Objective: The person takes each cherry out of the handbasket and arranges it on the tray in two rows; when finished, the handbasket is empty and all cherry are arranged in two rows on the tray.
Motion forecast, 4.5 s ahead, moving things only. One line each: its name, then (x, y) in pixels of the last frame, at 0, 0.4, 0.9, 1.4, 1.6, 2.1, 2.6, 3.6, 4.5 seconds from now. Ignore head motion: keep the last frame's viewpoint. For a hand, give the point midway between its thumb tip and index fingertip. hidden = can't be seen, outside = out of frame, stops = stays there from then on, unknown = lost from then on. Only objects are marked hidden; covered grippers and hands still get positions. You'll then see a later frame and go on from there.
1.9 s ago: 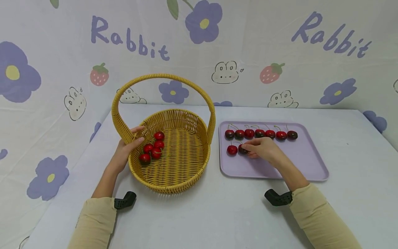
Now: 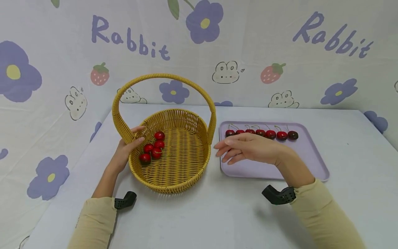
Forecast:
red cherry with stem: (157, 153) (157, 153) (157, 153) (157, 153) (157, 153) (155, 160) (149, 175) (151, 176) (152, 178)
right hand: (222, 144) (195, 145) (174, 142) (167, 141) (165, 141) (162, 147) (155, 162) (163, 170) (156, 175)

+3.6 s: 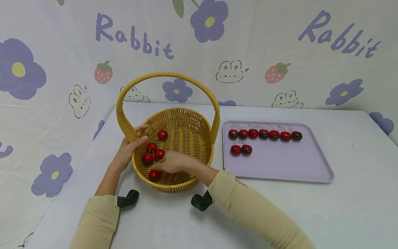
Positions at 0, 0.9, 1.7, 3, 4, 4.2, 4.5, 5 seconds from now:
red cherry with stem: (154, 175) (155, 177) (164, 163) (217, 149) (263, 146) (263, 148) (262, 149) (259, 150)
right hand: (166, 169) (159, 174) (167, 161) (218, 145) (262, 142) (262, 144) (261, 144) (257, 145)

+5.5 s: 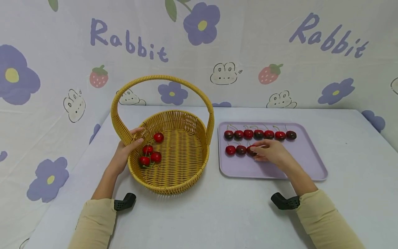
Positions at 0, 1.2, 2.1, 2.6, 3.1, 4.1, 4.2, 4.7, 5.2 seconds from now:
right hand: (251, 145) (252, 144) (257, 134) (237, 141) (209, 144) (177, 143) (175, 143) (166, 145) (160, 152)

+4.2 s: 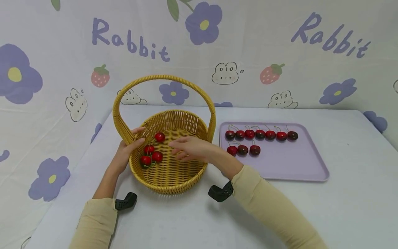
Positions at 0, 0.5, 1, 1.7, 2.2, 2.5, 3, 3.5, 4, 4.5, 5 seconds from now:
red cherry with stem: (157, 157) (157, 157) (156, 160) (155, 169) (158, 171) (167, 163) (173, 154) (179, 153) (201, 152) (231, 148) (254, 149)
right hand: (176, 143) (167, 145) (161, 151) (159, 164) (164, 168) (171, 161) (177, 151) (184, 150) (203, 149) (230, 146) (252, 147)

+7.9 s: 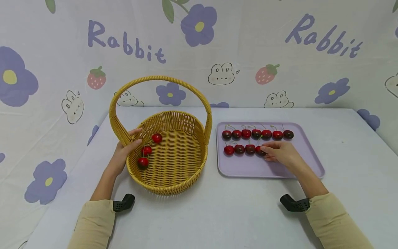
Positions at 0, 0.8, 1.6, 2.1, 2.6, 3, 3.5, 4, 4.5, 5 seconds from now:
right hand: (258, 145) (261, 143) (259, 134) (238, 140) (213, 139) (194, 136) (177, 141) (165, 146) (155, 149) (153, 152)

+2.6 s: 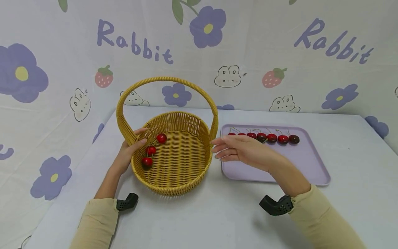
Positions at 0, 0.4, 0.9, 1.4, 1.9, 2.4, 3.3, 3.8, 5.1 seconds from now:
red cherry with stem: (147, 163) (147, 163) (147, 163) (147, 163) (147, 163) (147, 163) (146, 173) (152, 172) (179, 157)
right hand: (218, 141) (199, 137) (182, 142) (170, 147) (160, 149) (157, 152) (153, 166) (157, 168) (184, 155)

